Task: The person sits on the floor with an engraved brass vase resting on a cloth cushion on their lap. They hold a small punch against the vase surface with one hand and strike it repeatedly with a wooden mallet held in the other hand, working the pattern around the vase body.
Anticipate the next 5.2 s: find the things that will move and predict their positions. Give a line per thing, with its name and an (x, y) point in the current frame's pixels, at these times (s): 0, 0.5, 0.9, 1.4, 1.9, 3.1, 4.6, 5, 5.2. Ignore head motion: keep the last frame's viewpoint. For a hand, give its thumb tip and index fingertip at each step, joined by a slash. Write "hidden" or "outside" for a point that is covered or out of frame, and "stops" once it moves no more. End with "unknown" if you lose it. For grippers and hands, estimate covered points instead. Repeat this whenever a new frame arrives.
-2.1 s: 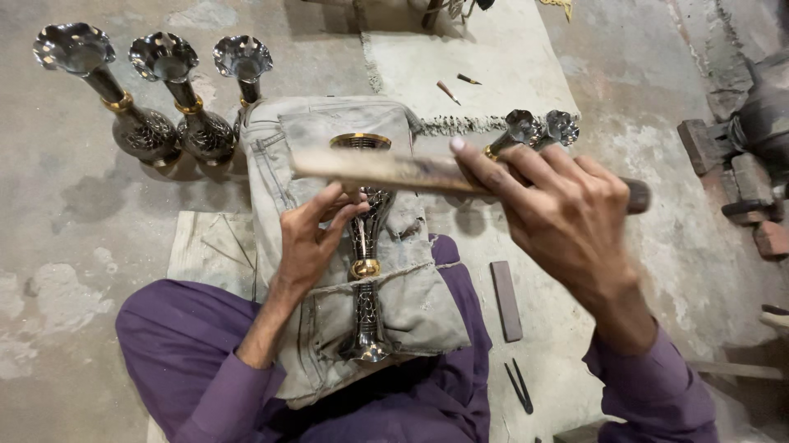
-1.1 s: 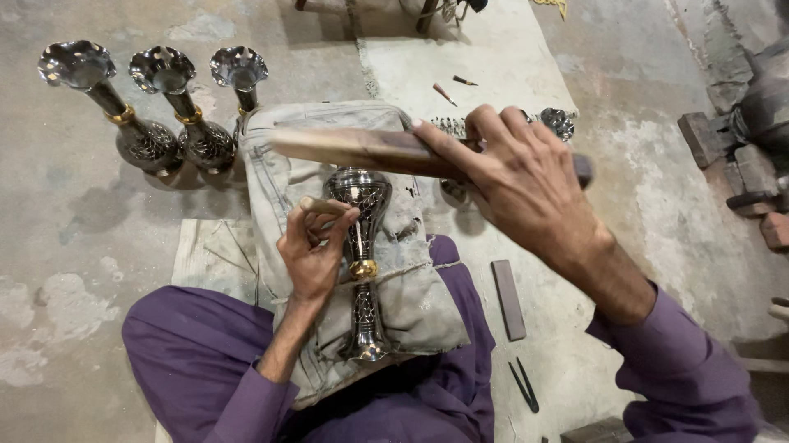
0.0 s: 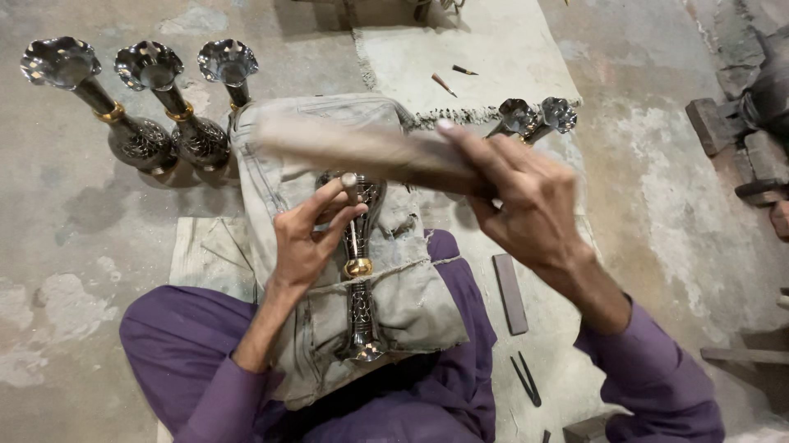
long wooden mallet stick: (407, 160) (500, 156) (467, 223) (462, 180) (432, 121) (515, 187) (466, 210) (447, 186) (423, 182)
small engraving punch: (351, 191) (390, 193) (405, 216) (338, 189) (340, 193) (332, 169) (400, 210) (356, 190) (342, 194)
left hand: (353, 209)/(345, 176) (377, 214)/(389, 180) (376, 224)/(405, 210) (347, 210)/(337, 172) (345, 213)/(339, 181) (344, 200)/(332, 162) (372, 219)/(399, 196) (355, 210)/(358, 178) (347, 210)/(337, 177)
right hand: (454, 170)/(451, 122) (491, 203)/(514, 157) (484, 241)/(497, 226) (482, 231)/(492, 188) (476, 167)/(482, 111) (441, 249)/(456, 229) (450, 247)/(457, 232) (456, 234)/(466, 203) (462, 209)/(456, 173)

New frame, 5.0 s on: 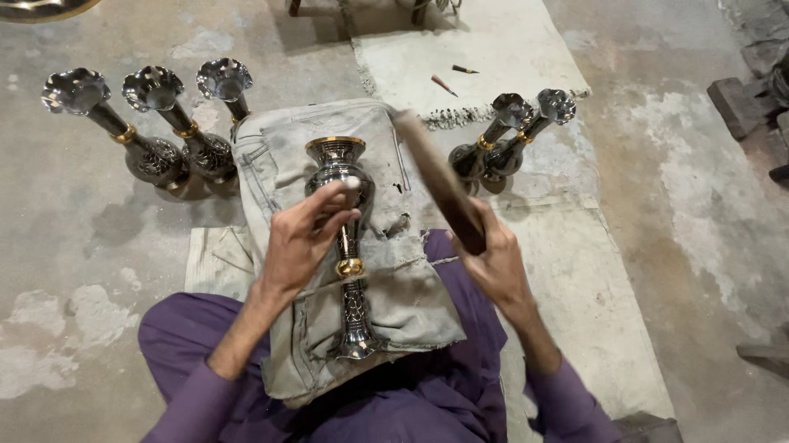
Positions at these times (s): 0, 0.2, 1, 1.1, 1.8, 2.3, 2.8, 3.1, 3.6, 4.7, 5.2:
long wooden mallet stick: (444, 185) (419, 182) (410, 177) (412, 144) (465, 205) (435, 169) (387, 160) (379, 162) (400, 171) (327, 375) (494, 262)
small engraving punch: (350, 193) (337, 197) (361, 197) (366, 187) (397, 212) (318, 197) (321, 202) (322, 199) (326, 199) (305, 264) (295, 208)
left hand: (350, 213)/(351, 181) (343, 213)/(331, 181) (360, 210)/(360, 182) (360, 213)/(359, 178) (364, 225)/(397, 196) (339, 215)/(317, 188) (343, 215)/(318, 193) (343, 214)/(315, 190) (339, 212)/(317, 189) (331, 274)/(304, 259) (315, 223)/(297, 198)
right hand: (456, 232)/(463, 201) (460, 207)/(451, 171) (455, 187)/(448, 157) (459, 190)/(454, 158) (464, 241)/(468, 219) (462, 221)/(465, 177) (428, 168)/(383, 130) (401, 155)/(354, 124) (441, 173)/(395, 139) (376, 355)/(362, 339) (427, 296)/(443, 282)

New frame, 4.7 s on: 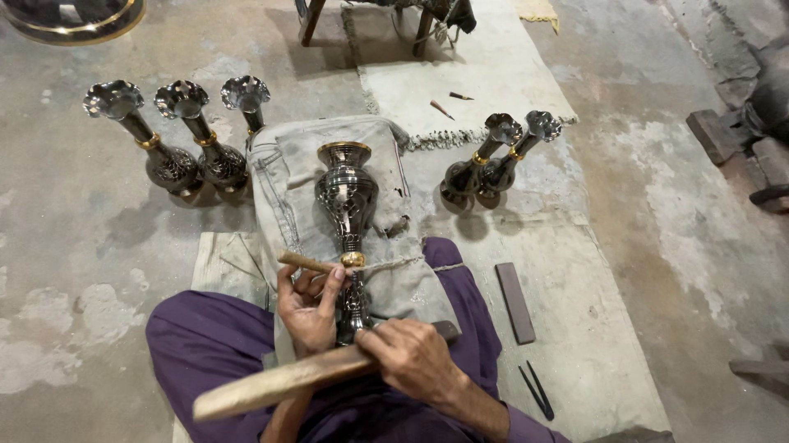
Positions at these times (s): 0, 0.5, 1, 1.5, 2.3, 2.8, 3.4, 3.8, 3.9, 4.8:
long wooden mallet stick: (327, 368) (485, 261) (450, 192) (472, 215) (432, 179) (412, 173) (335, 146) (381, 165) (390, 130) (445, 212)
small engraving punch: (309, 263) (302, 209) (382, 208) (393, 217) (361, 199) (336, 202) (333, 202) (356, 197) (361, 193) (384, 205)
left hand: (333, 273)/(308, 259) (320, 223)/(304, 201) (369, 229)/(390, 200) (369, 233)/(392, 207) (352, 221)/(356, 187) (353, 218)/(332, 187) (351, 218)/(330, 195) (359, 218)/(349, 187) (360, 217)/(356, 185) (366, 228)/(378, 198)
right hand: (374, 351)/(361, 334) (423, 293)/(439, 280) (449, 259)/(467, 223) (474, 256)/(482, 214) (485, 232)/(467, 182) (482, 202)/(445, 159) (416, 178)/(384, 127) (443, 182)/(425, 140) (450, 195)/(438, 145) (466, 265)/(472, 234)

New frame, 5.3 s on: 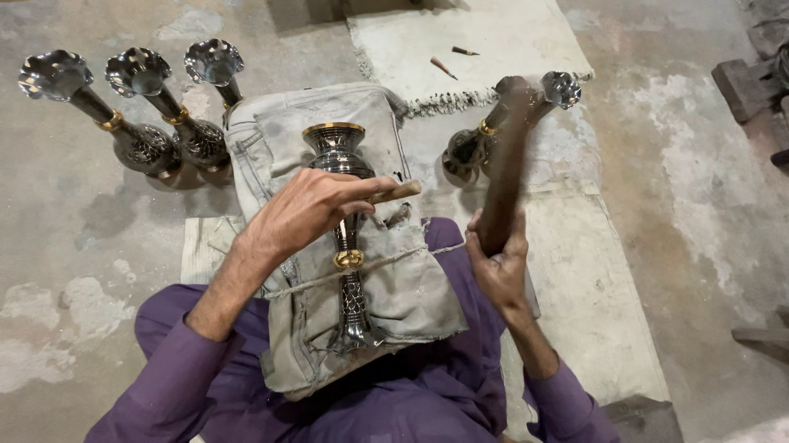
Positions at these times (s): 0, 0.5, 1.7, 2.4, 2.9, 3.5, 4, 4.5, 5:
long wooden mallet stick: (505, 170) (494, 140) (397, 163) (482, 139) (470, 205) (533, 207) (421, 206) (502, 210) (502, 140)
small engraving punch: (394, 193) (376, 180) (347, 185) (390, 183) (395, 193) (402, 204) (403, 196) (407, 200) (380, 180)
left hand: (368, 209)/(392, 184) (361, 205)/(366, 171) (350, 199)/(337, 171) (374, 210)/(382, 172) (371, 214)/(392, 178) (380, 216)/(403, 191) (382, 210)/(410, 179) (382, 207)/(409, 182) (366, 198)/(371, 167)
right hand: (469, 234)/(487, 204) (475, 214)/(486, 175) (458, 174)/(437, 138) (468, 219)/(468, 179) (458, 238)/(465, 200) (465, 238)/(483, 216) (455, 256)/(455, 216) (460, 242)/(471, 223) (473, 204)/(484, 169)

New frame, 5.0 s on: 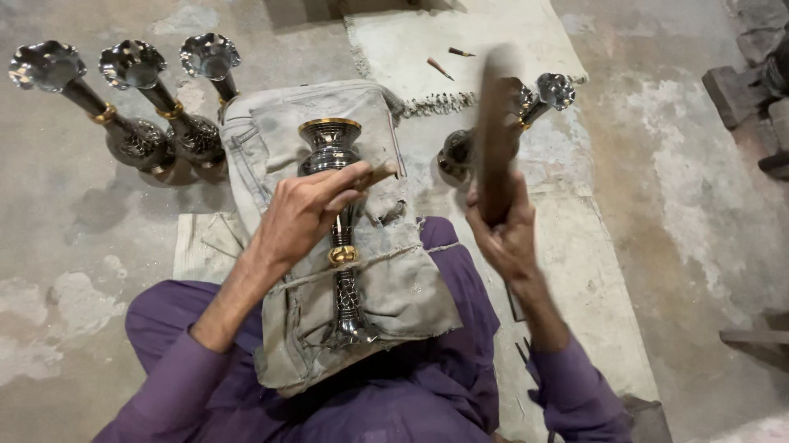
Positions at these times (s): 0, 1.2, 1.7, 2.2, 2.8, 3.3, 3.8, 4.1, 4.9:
long wooden mallet stick: (497, 138) (391, 158) (394, 143) (474, 123) (432, 160) (439, 173) (449, 186) (495, 168) (371, 154)
small engraving punch: (375, 176) (325, 190) (345, 180) (374, 171) (393, 174) (395, 175) (405, 189) (393, 177) (329, 185)
left hand: (360, 194)/(366, 163) (343, 200)/(322, 182) (348, 196)/(338, 174) (362, 197)/(364, 162) (372, 197)/(385, 167) (372, 194)/(391, 161) (374, 197)/(404, 179) (369, 195)/(387, 165) (341, 195)/(323, 171)
right hand: (467, 202)/(478, 167) (463, 169)/(459, 144) (463, 180)/(457, 147) (464, 193)/(467, 162) (462, 214)/(462, 189) (446, 236)/(457, 190) (461, 232)/(473, 210) (467, 223)/(481, 193) (451, 175)/(448, 132)

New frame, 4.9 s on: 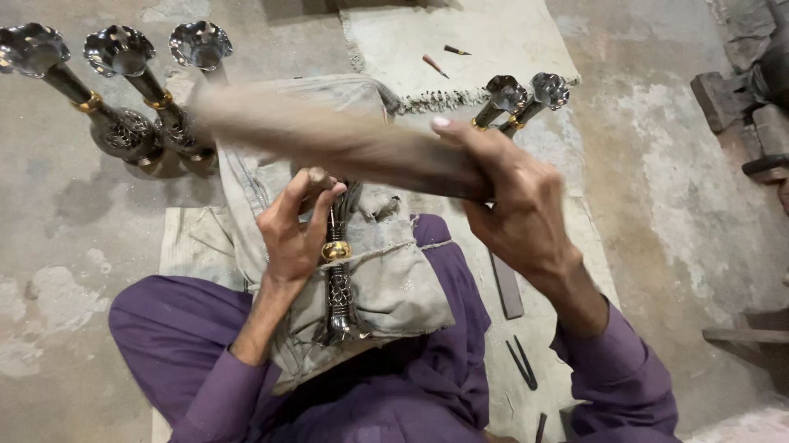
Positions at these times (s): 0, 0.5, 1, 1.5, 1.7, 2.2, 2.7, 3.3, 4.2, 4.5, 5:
long wooden mallet stick: (364, 148) (378, 173) (355, 168) (400, 114) (436, 136) (478, 132) (440, 154) (408, 190) (493, 134) (497, 90) (374, 101)
small engraving punch: (320, 180) (327, 176) (334, 171) (341, 167) (352, 167) (367, 165) (372, 163) (388, 161) (376, 161) (339, 154) (332, 160)
left hand: (332, 190)/(314, 165) (329, 190)/(308, 184) (331, 192)/(316, 180) (341, 184)/(334, 161) (350, 183)/(346, 156) (355, 189)/(357, 154) (361, 182)/(375, 158) (362, 187)/(384, 156) (356, 183)/(370, 150) (340, 175)/(331, 139) (333, 179)/(324, 148)
right hand: (445, 171)/(442, 126) (468, 163)/(446, 134) (449, 178)/(436, 146) (462, 171)/(460, 138) (460, 178)/(470, 150) (464, 182)/(473, 155) (474, 219)/(476, 180) (441, 248)/(443, 192) (468, 220)/(478, 175) (472, 171)/(518, 119) (464, 157)/(448, 107)

